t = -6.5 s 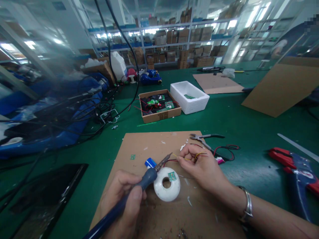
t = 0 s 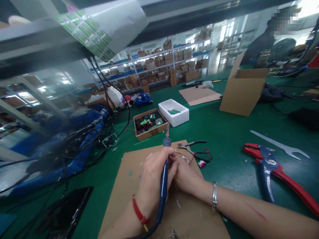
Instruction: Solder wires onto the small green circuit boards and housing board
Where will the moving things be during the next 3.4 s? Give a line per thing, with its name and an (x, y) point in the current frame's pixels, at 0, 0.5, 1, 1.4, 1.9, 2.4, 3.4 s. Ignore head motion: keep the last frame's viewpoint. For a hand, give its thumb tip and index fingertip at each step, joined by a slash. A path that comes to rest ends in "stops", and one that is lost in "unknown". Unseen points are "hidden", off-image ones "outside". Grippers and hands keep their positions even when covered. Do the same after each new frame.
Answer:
blue soldering iron: (165, 169) (145, 167) (119, 183) (117, 181) (119, 181) stops
thin wire bundle with yellow LED disc: (181, 157) (167, 162) (164, 161) (159, 158) stops
left hand: (175, 163)/(177, 160) (157, 159)/(155, 155) (131, 172)/(132, 175) (124, 166)/(126, 162) (126, 171)/(128, 174) stops
right hand: (165, 167)/(158, 158) (163, 166)/(162, 163) (165, 165)/(162, 166) (158, 160)/(157, 162) (158, 159)/(159, 163) stops

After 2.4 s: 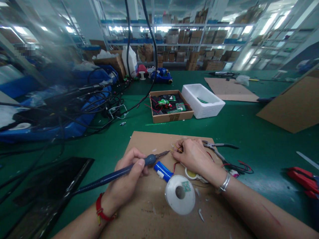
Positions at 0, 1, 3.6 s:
thin wire bundle with yellow LED disc: (178, 149) (178, 150) (206, 191)
right hand: (177, 151)/(177, 155) (177, 151)/(178, 155) (200, 183)/(196, 190)

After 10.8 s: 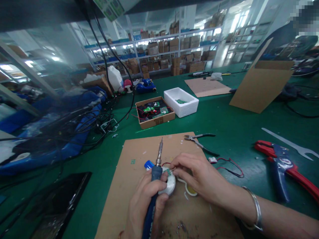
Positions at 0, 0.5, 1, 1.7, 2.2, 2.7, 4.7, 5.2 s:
blue soldering iron: (156, 179) (155, 180) (155, 179) (138, 176) (153, 178) (156, 178) hidden hidden
small green circuit board: (168, 172) (167, 173) (167, 172) (164, 171) (169, 174) (171, 175) (170, 181) (170, 181)
left hand: (166, 194)/(166, 187) (165, 193)/(166, 186) (165, 196)/(168, 186) (146, 189)/(150, 180) (162, 185)/(165, 183) (165, 182)/(167, 179) unknown
right hand: (175, 171)/(172, 173) (174, 171)/(172, 173) (175, 171)/(173, 174) (175, 173)/(174, 174) (180, 177)/(178, 178) (177, 178)/(177, 180) (180, 177)/(178, 179) (180, 179)/(179, 181)

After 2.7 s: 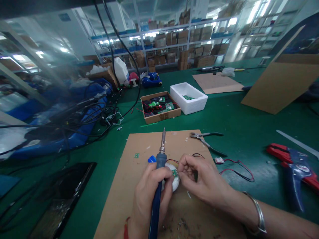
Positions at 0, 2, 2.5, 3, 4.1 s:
blue soldering iron: (159, 174) hidden hidden (152, 183) (161, 182)
thin wire bundle with yellow LED disc: (189, 173) (188, 178) (188, 178) (187, 179) (189, 181)
small green circuit board: (175, 173) (174, 178) stops
right hand: (181, 176)/(182, 177) (184, 175)/(183, 177) (185, 177)/(183, 179) (184, 180)/(183, 181) (186, 181)/(183, 183)

